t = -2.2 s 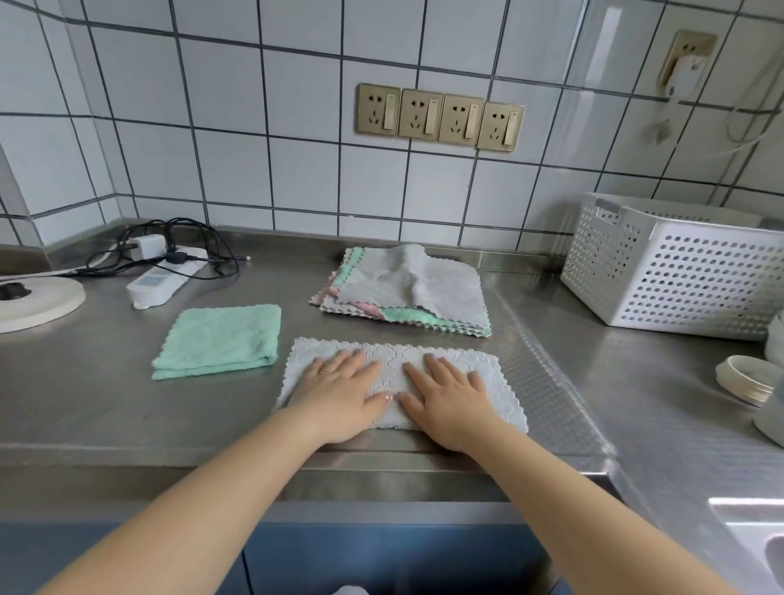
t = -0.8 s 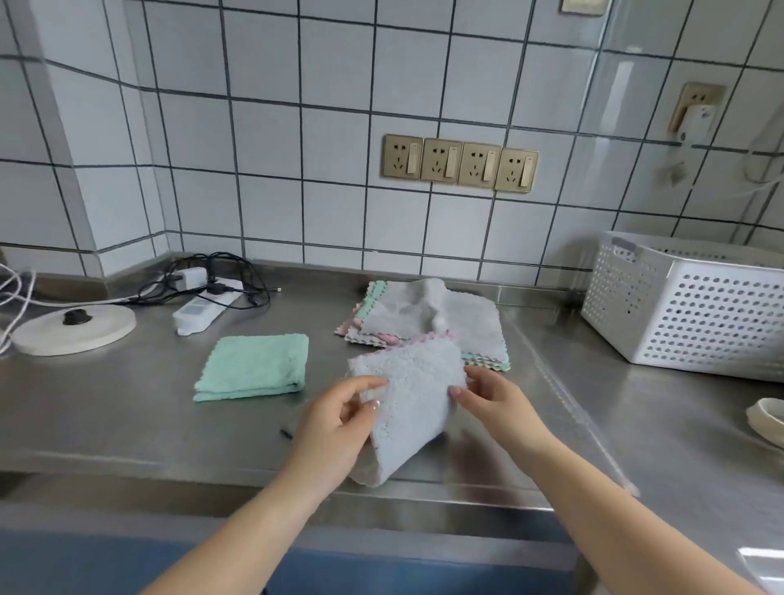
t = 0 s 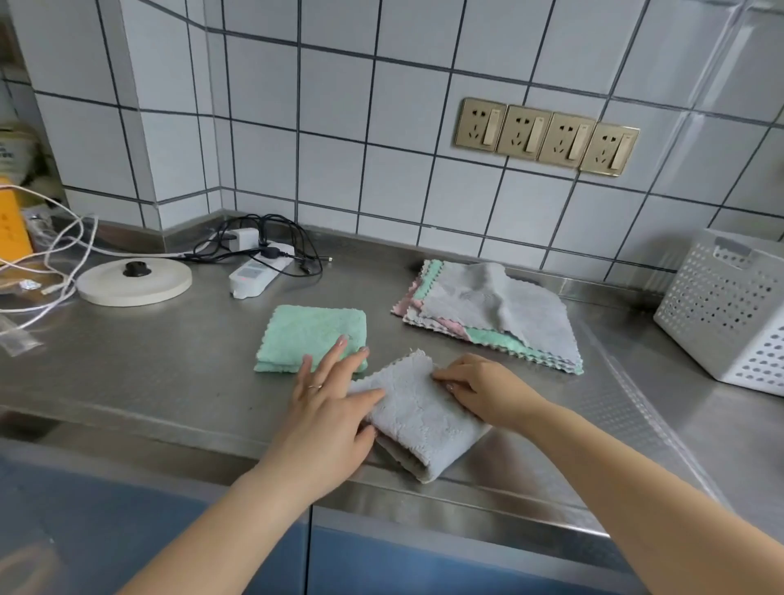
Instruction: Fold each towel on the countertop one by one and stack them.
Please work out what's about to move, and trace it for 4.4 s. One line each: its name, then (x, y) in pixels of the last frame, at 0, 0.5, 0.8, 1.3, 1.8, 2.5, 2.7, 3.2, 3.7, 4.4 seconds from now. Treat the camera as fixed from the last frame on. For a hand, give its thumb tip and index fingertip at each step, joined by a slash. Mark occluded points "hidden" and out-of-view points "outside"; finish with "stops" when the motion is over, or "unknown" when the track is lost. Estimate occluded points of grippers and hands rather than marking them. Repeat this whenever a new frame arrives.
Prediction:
gray towel with purple inner side: (419, 413) (426, 413) (423, 419) (431, 423) (410, 374) (315, 325) stops
left hand: (362, 435)/(379, 407) (427, 446)/(434, 394) (412, 427)/(407, 379) (404, 402)/(396, 371) (376, 392)/(390, 349) (291, 319)/(290, 300) (293, 307)/(289, 286) (323, 326)/(314, 300) (407, 316)/(405, 305) (464, 313)/(456, 308)
right hand: (450, 382)/(427, 372) (477, 383)/(464, 366) (429, 425)/(418, 385) (461, 442)/(469, 399) (453, 382)/(449, 353) (356, 325)/(353, 313) (356, 319)/(355, 308) (334, 327)/(340, 311) (422, 341)/(419, 325) (531, 335)/(509, 310)

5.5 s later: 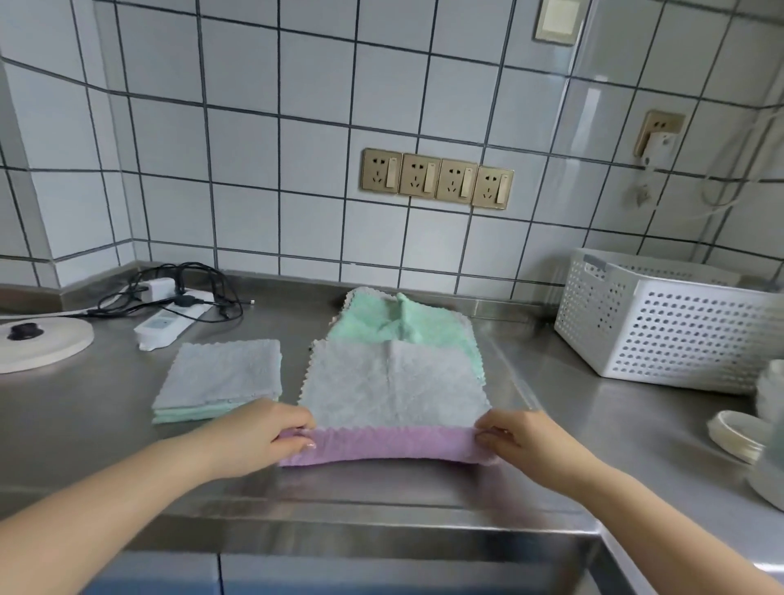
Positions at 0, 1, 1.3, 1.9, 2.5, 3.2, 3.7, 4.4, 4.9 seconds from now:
purple towel with gray inner side: (392, 405) (394, 444) (390, 441) (391, 438) (394, 440) (378, 443) (400, 448) (349, 460) (351, 457)
left hand: (313, 441)/(299, 452) (313, 393)/(307, 374) (308, 395)/(298, 380) (376, 420)/(379, 376) (362, 440)/(342, 397) (526, 486)/(514, 438) (379, 427)/(398, 418) (277, 480)/(291, 456) (319, 494)/(375, 460)
right hand: (482, 438)/(474, 438) (465, 400)/(455, 390) (459, 392)/(459, 386) (397, 416)/(392, 396) (427, 439)/(440, 407) (530, 455)/(532, 417) (452, 416)/(451, 396) (370, 409)/(369, 375) (371, 410)/(369, 376)

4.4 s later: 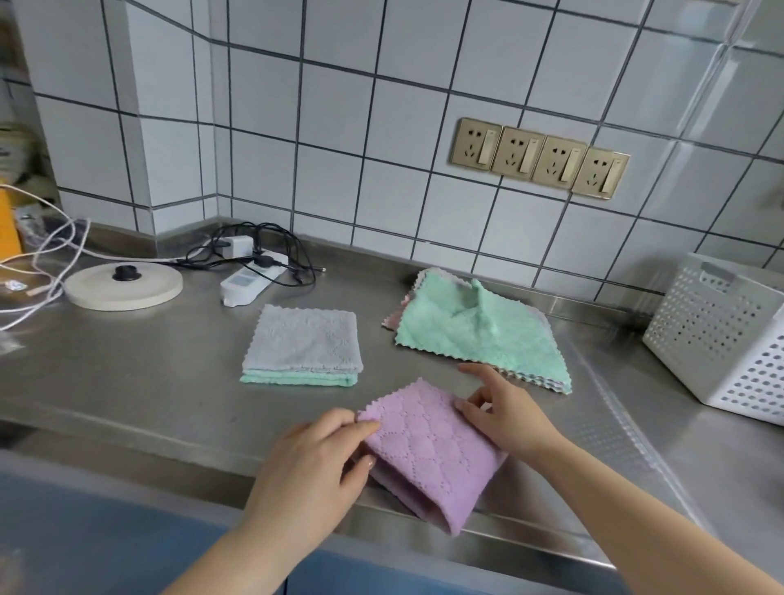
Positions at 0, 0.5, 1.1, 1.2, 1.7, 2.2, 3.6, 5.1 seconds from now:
purple towel with gray inner side: (429, 450) (430, 447) (438, 453) (440, 454) (446, 449) (374, 328) (309, 342) (308, 334)
left hand: (368, 463)/(379, 439) (413, 487)/(466, 459) (415, 472)/(427, 410) (423, 461)/(427, 410) (417, 427)/(414, 390) (342, 338)/(352, 309) (306, 318)/(306, 301) (427, 335)/(441, 334)
right hand: (454, 402)/(454, 365) (455, 402)/(452, 365) (444, 465)/(442, 410) (454, 472)/(452, 414) (460, 456)/(475, 403) (422, 334)/(417, 296) (314, 323)/(315, 308) (550, 375)/(522, 363)

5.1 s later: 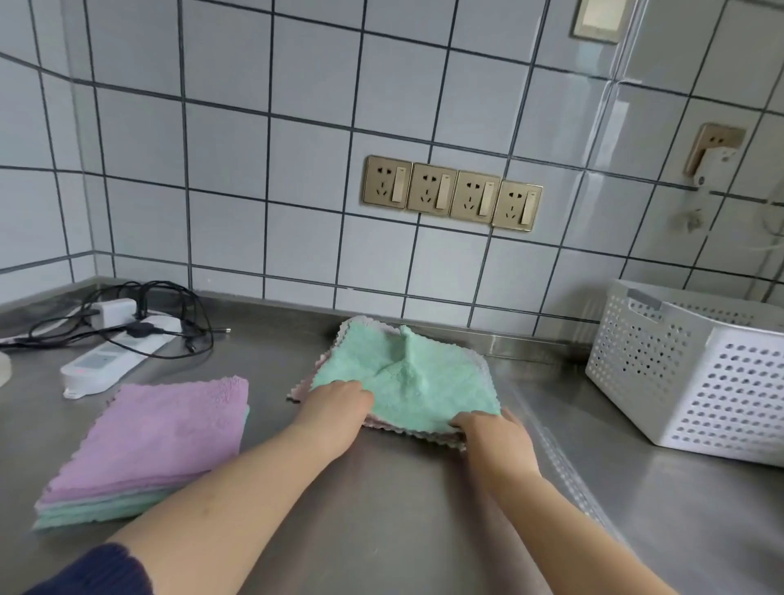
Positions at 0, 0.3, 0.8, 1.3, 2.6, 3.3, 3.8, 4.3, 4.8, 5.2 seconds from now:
pink towel with green inner side: (410, 378) (428, 374) outside (410, 589) (399, 577) (407, 578) (390, 577) (367, 589) (373, 552) (340, 558)
left hand: (339, 406)/(357, 401) (344, 373)/(367, 364) outside (286, 488)/(278, 495) (373, 507)/(384, 453) (341, 537)/(322, 474) outside outside (296, 591)/(332, 550) outside/(257, 590)
right hand: (486, 439)/(456, 426) (492, 397)/(484, 396) outside (519, 494)/(517, 495) (428, 494)/(423, 457) (466, 539)/(485, 489) (587, 552)/(563, 513) (584, 584)/(570, 502) (436, 505)/(432, 517) (373, 499)/(381, 463)

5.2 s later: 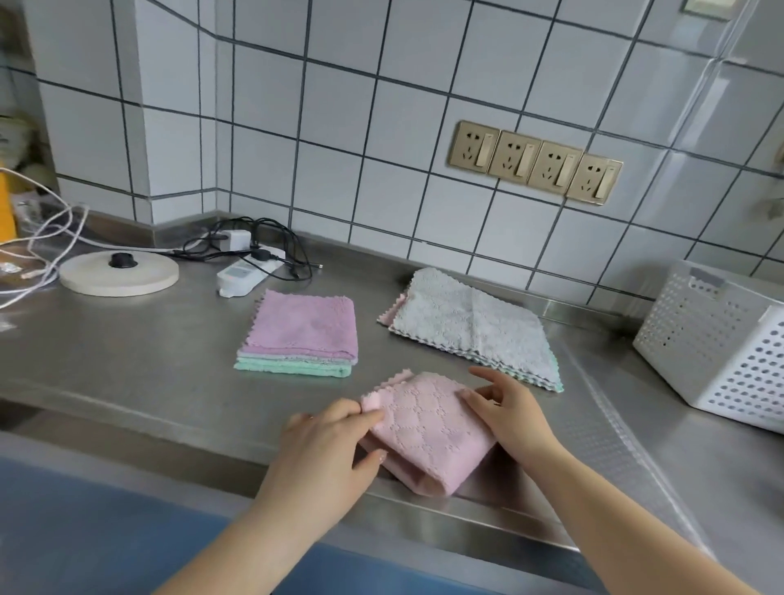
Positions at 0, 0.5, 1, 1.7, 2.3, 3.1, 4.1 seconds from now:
pink towel with green inner side: (426, 429) (418, 425) (422, 420) (416, 416) (419, 426) (400, 326) (307, 316)
left hand: (385, 460)/(388, 422) (367, 465)/(371, 413) (415, 453)/(443, 404) (440, 454)/(437, 393) (385, 401)/(402, 369) (346, 346)/(356, 315) (257, 317)/(272, 302)
right hand: (459, 389)/(464, 369) (446, 383)/(451, 348) (462, 393)/(452, 379) (439, 425)/(420, 401) (485, 408)/(494, 385) (438, 321)/(435, 289) (339, 314)/(332, 304)

